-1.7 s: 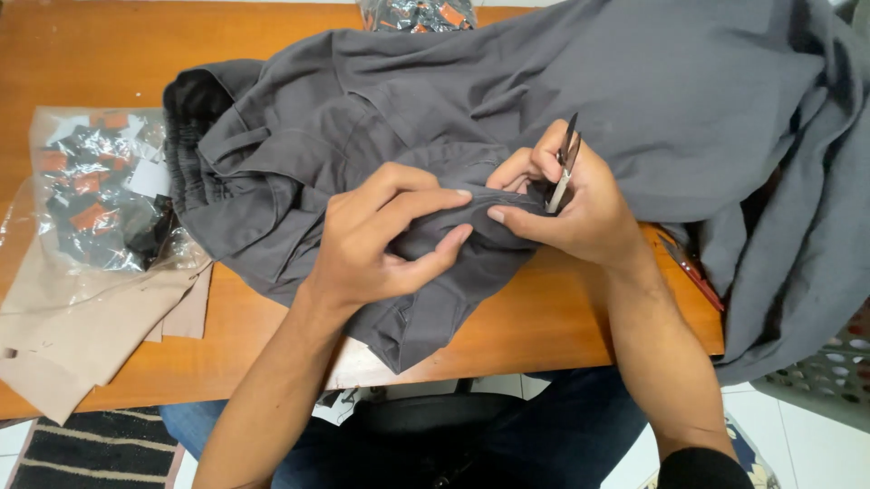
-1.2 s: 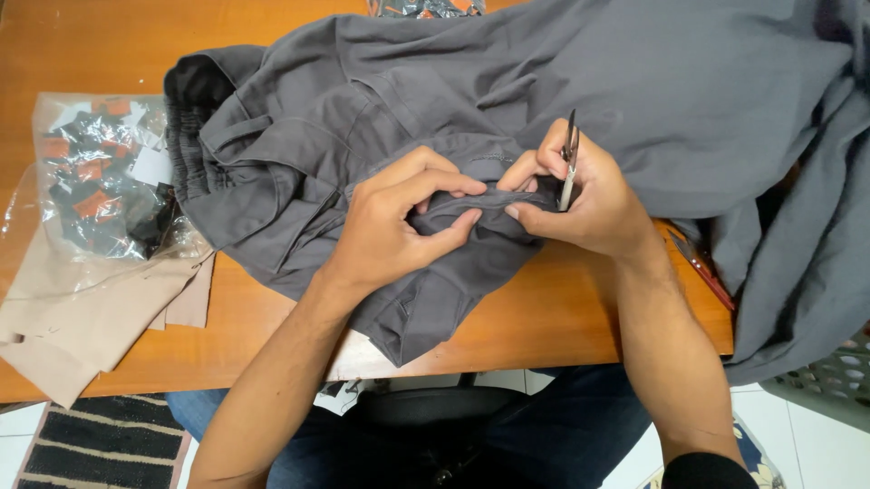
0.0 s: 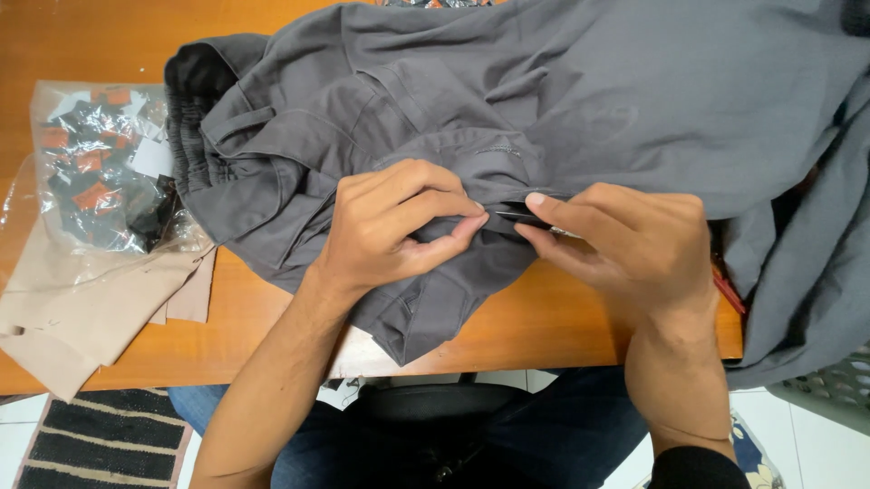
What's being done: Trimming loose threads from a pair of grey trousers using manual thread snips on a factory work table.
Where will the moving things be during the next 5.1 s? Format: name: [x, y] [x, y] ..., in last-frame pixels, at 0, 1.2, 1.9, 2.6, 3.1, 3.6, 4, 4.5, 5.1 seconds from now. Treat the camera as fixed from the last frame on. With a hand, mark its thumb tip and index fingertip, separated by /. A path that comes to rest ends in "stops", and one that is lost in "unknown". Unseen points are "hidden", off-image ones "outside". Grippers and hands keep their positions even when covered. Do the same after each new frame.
black and white thread snips: [541, 221] [531, 216] [546, 218] [541, 190] [526, 188] [527, 185] [554, 183] [544, 183] [543, 197]
left hand: [481, 200]/[474, 212] [488, 210]/[475, 218] [474, 216]/[473, 177] [463, 194]/[461, 194] [460, 194]/[461, 191] [463, 194]/[461, 191] [455, 196]/[453, 197] [425, 369]/[429, 357] [465, 222]/[469, 204]
right hand: [526, 208]/[538, 200] [518, 210]/[526, 208] [512, 216]/[528, 193] [510, 218]/[509, 186] [486, 207]/[490, 188] [481, 204]/[485, 191] [521, 218]/[524, 176] [511, 208]/[517, 173] [507, 209]/[507, 201]

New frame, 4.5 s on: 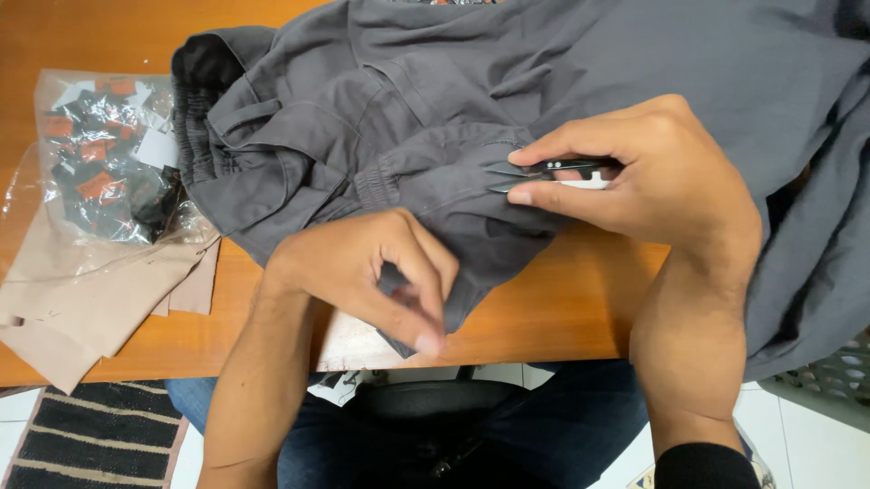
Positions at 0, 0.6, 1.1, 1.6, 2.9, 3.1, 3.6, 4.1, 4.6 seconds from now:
black and white thread snips: [551, 174] [548, 189] [550, 189] [548, 183] [531, 207] [528, 205] [523, 208] [519, 209] [542, 191]
left hand: [435, 353]/[438, 343] [473, 213]/[477, 194] [479, 222]/[492, 199] [495, 223]/[483, 201] [467, 202]/[466, 213] [468, 209]/[468, 213] [465, 210]/[468, 218] [464, 213]/[470, 220] [467, 202]/[463, 190]
right hand: [518, 198]/[524, 165] [513, 201]/[513, 193] [518, 203]/[513, 188] [518, 193]/[518, 185] [511, 207]/[523, 193] [507, 198]/[517, 189] [500, 200]/[507, 193] [501, 202]/[509, 200] [498, 211]/[506, 169]

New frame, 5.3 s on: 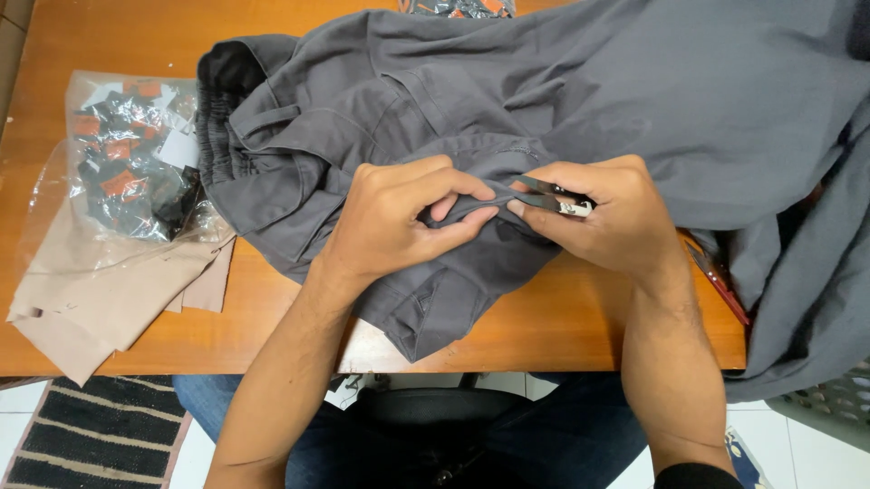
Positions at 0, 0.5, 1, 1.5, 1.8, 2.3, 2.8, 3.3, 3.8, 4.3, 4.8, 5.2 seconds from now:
black and white thread snips: [555, 198] [551, 185] [548, 184] [555, 180] [554, 181] [545, 182] [555, 174] [550, 176] [568, 181] [539, 231] [497, 232] [490, 233]
left hand: [488, 203]/[486, 197] [483, 197]/[486, 196] [486, 197]/[486, 191] [481, 195]/[481, 195] [465, 201]/[471, 193] [488, 191]/[492, 185] [492, 205]/[494, 195] [502, 206]/[499, 192] [483, 204]/[481, 201] [465, 194]/[463, 198] [455, 203]/[445, 210] [456, 207]/[450, 212]
right hand: [517, 207]/[523, 189] [514, 192]/[521, 178] [511, 193]/[515, 181] [517, 189]/[530, 190] [518, 188]/[529, 184] [504, 200]/[535, 215] [515, 189]/[547, 206] [520, 194]/[516, 193] [528, 201]/[541, 157] [512, 215]/[524, 202] [485, 218]/[495, 208] [473, 219]/[480, 206]

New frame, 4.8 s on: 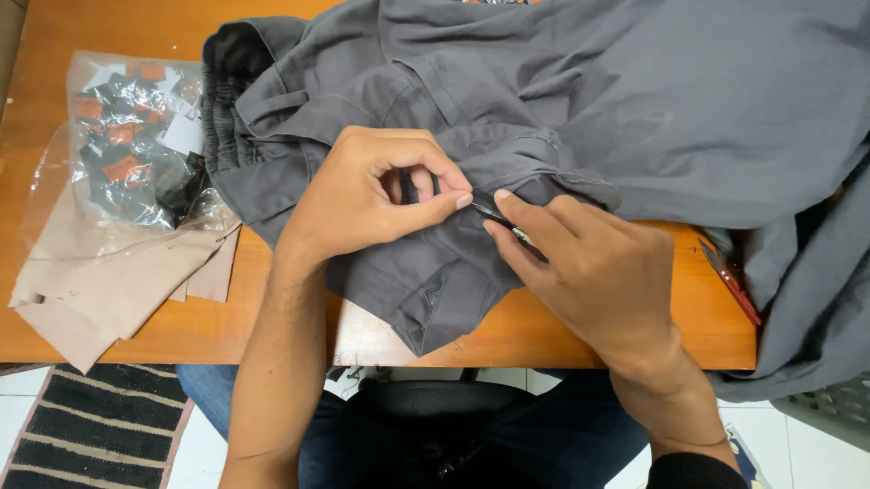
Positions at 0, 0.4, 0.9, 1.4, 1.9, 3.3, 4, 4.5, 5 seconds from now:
grey trousers: [555, 114] [551, 115] [552, 116] [551, 116] [570, 123] [564, 117] stops
black and white thread snips: [511, 227] [504, 228] [500, 229] [517, 205] [588, 207] [576, 206] [569, 210] stops
left hand: [470, 196]/[459, 203] [471, 200]/[464, 205] [471, 201]/[464, 205] [453, 169]/[456, 172] [496, 157]/[495, 167] [469, 161]/[470, 166] [469, 160]/[469, 170] stops
right hand: [499, 212]/[510, 202] [486, 212]/[494, 200] [479, 211]/[485, 204] [498, 195]/[508, 182] [545, 223]/[561, 190] [530, 214]/[553, 184] [525, 218]/[545, 190] [524, 218]/[541, 195] [524, 210]/[543, 198]

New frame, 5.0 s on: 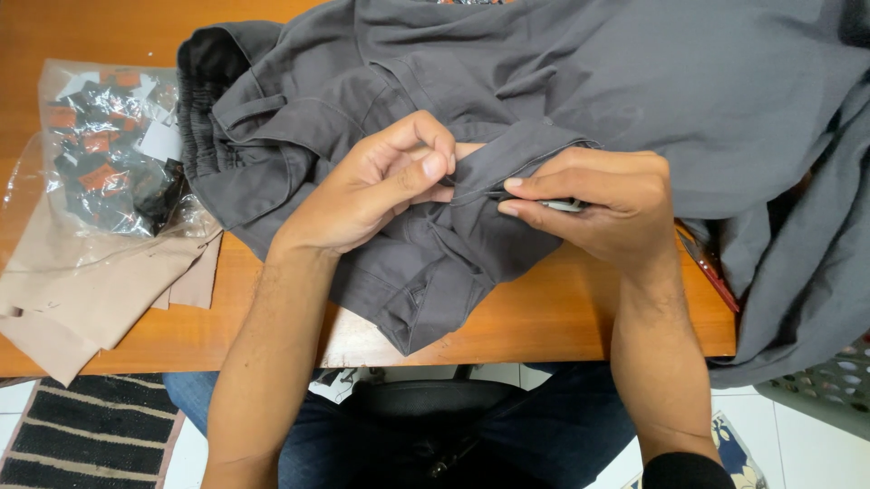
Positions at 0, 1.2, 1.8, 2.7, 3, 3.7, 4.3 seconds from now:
grey trousers: [533, 113] [532, 115] [532, 115] [539, 119] [551, 127] stops
black and white thread snips: [541, 202] [532, 208] [533, 205] [595, 155] [648, 129] [644, 124] [618, 134]
left hand: [444, 161]/[445, 172] [442, 167]/[443, 179] [445, 169]/[446, 179] [459, 351]/[460, 325] [504, 206]/[483, 193] [478, 185]/[486, 168] [401, 162]/[415, 176]
right hand: [499, 206]/[517, 193] [493, 230]/[521, 200] [491, 217]/[517, 201] [549, 155]/[572, 159] [601, 123]/[614, 131] [610, 121]/[608, 138] [563, 176]/[605, 156]

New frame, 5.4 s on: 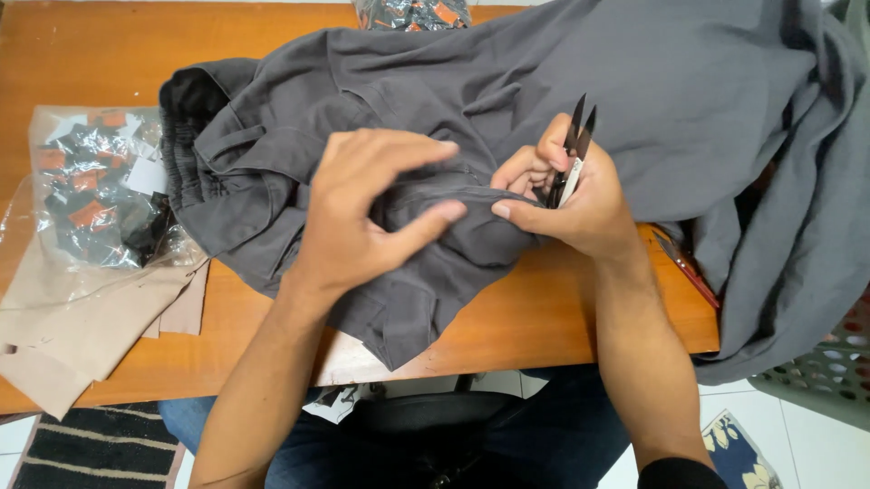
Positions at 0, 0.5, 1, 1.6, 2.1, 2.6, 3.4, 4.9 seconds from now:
black and white thread snips: [574, 153] [575, 155] [568, 169] [569, 167] [554, 212] [519, 218] [519, 221] [552, 207]
left hand: [464, 205]/[450, 156] [469, 214]/[477, 189] [475, 206]/[472, 192] [460, 193]/[462, 197] [459, 200]/[447, 212] [463, 198]/[460, 210] [471, 207]/[465, 219] [471, 221]/[475, 193]
right hand: [499, 207]/[561, 169] [496, 205]/[560, 168] [486, 208]/[554, 183] [494, 198]/[558, 178] [518, 216]/[536, 182] [498, 208]/[505, 191] [498, 211]/[505, 194] [495, 235]/[494, 207]

